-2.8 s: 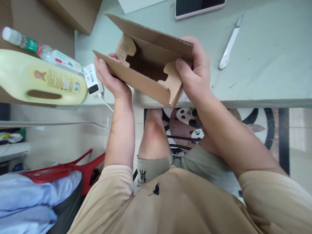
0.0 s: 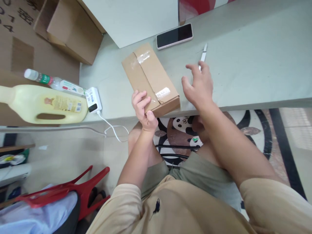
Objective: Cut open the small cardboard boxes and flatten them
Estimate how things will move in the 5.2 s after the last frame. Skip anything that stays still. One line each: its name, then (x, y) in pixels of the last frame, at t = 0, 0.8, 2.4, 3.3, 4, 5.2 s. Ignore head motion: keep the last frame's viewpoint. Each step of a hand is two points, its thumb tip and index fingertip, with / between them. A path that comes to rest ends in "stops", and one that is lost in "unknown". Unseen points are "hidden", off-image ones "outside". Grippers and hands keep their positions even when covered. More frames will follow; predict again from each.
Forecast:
small brown cardboard box: (151, 79) (152, 80) (154, 75) (157, 76) (146, 85) (149, 84)
white utility knife: (203, 57) (187, 75) (190, 124) hidden (194, 81) (205, 76)
left hand: (148, 112)/(151, 99) (150, 111)/(152, 99) (162, 107)/(160, 95) (161, 107)/(160, 95) (140, 119)/(134, 110) (144, 116)/(136, 114)
right hand: (183, 78)/(182, 71) (187, 73)/(179, 71) (172, 116)/(174, 121) unknown

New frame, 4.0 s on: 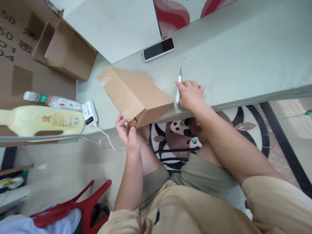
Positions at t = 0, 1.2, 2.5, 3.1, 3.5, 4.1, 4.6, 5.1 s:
small brown cardboard box: (135, 96) (139, 94) (146, 117) (138, 98) (140, 103) (134, 107) (156, 100) (146, 97)
right hand: (182, 97)/(175, 84) (161, 106)/(162, 94) (179, 76)/(186, 92) (171, 82)/(170, 83) (160, 100)/(157, 83) (157, 111)/(152, 96) (169, 90)/(168, 87) (170, 91)/(168, 94)

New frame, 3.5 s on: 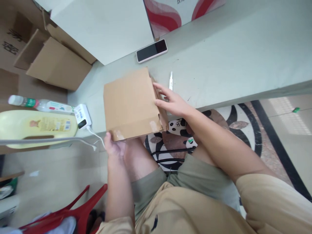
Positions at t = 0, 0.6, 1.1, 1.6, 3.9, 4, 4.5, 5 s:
small brown cardboard box: (134, 105) (128, 109) (151, 102) (140, 99) hidden hidden hidden hidden
left hand: (107, 131)/(116, 127) (95, 136)/(109, 125) (135, 129)/(127, 120) (119, 120)/(114, 118) (140, 83)/(142, 85) (139, 85)/(141, 87) (118, 98)/(118, 97) (99, 101)/(94, 102)
right hand: (154, 102)/(150, 84) (151, 113)/(146, 97) (162, 92)/(162, 89) (162, 93)/(162, 96) unknown

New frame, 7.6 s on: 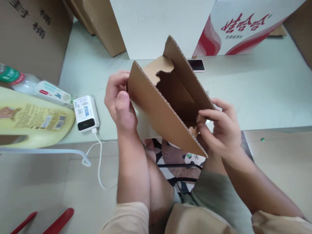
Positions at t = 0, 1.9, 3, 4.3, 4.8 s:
small brown cardboard box: (168, 98) (185, 67) (188, 88) (187, 90) (189, 90)
white utility knife: hidden hidden hidden (215, 60) (193, 77)
right hand: (199, 125)/(201, 113) (183, 134)/(187, 104) (207, 122)/(207, 111) (208, 52)/(210, 54) (184, 75)/(177, 73)

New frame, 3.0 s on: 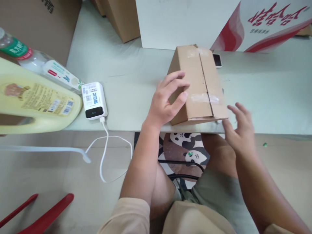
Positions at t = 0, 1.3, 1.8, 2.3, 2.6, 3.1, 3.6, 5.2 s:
small brown cardboard box: (197, 84) (194, 87) (192, 87) (192, 88) (192, 88) (185, 86) (181, 86) (214, 116)
white utility knife: hidden (265, 44) (224, 67) (228, 72) (230, 75) (232, 105) (230, 112) (230, 112)
left hand: (190, 92)/(191, 89) (190, 94)/(192, 80) (190, 94)/(194, 84) (190, 93)/(194, 85) (191, 93)/(195, 84) (174, 90)/(178, 79) (147, 77)/(159, 81) (167, 94)/(166, 97)
right hand: (221, 121)/(222, 110) (259, 33)/(259, 37) (211, 65)/(203, 62) unknown

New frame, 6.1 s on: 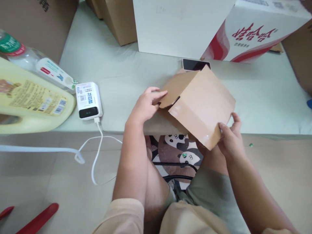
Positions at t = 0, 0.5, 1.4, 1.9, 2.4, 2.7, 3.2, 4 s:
small brown cardboard box: (197, 105) (209, 97) (236, 112) outside (290, 45) hidden hidden hidden
left hand: (158, 105)/(166, 93) (167, 96)/(159, 84) (162, 88)/(161, 89) (179, 93)/(178, 95) (181, 94)/(180, 96) (181, 102)/(180, 105) (171, 109)/(173, 114) (155, 226)/outside
right hand: (219, 122)/(229, 114) (218, 130)/(224, 126) (254, 136)/(253, 136) outside (249, 94)/(253, 91) (239, 112)/(239, 111) (240, 117)/(238, 115) (256, 225)/(251, 214)

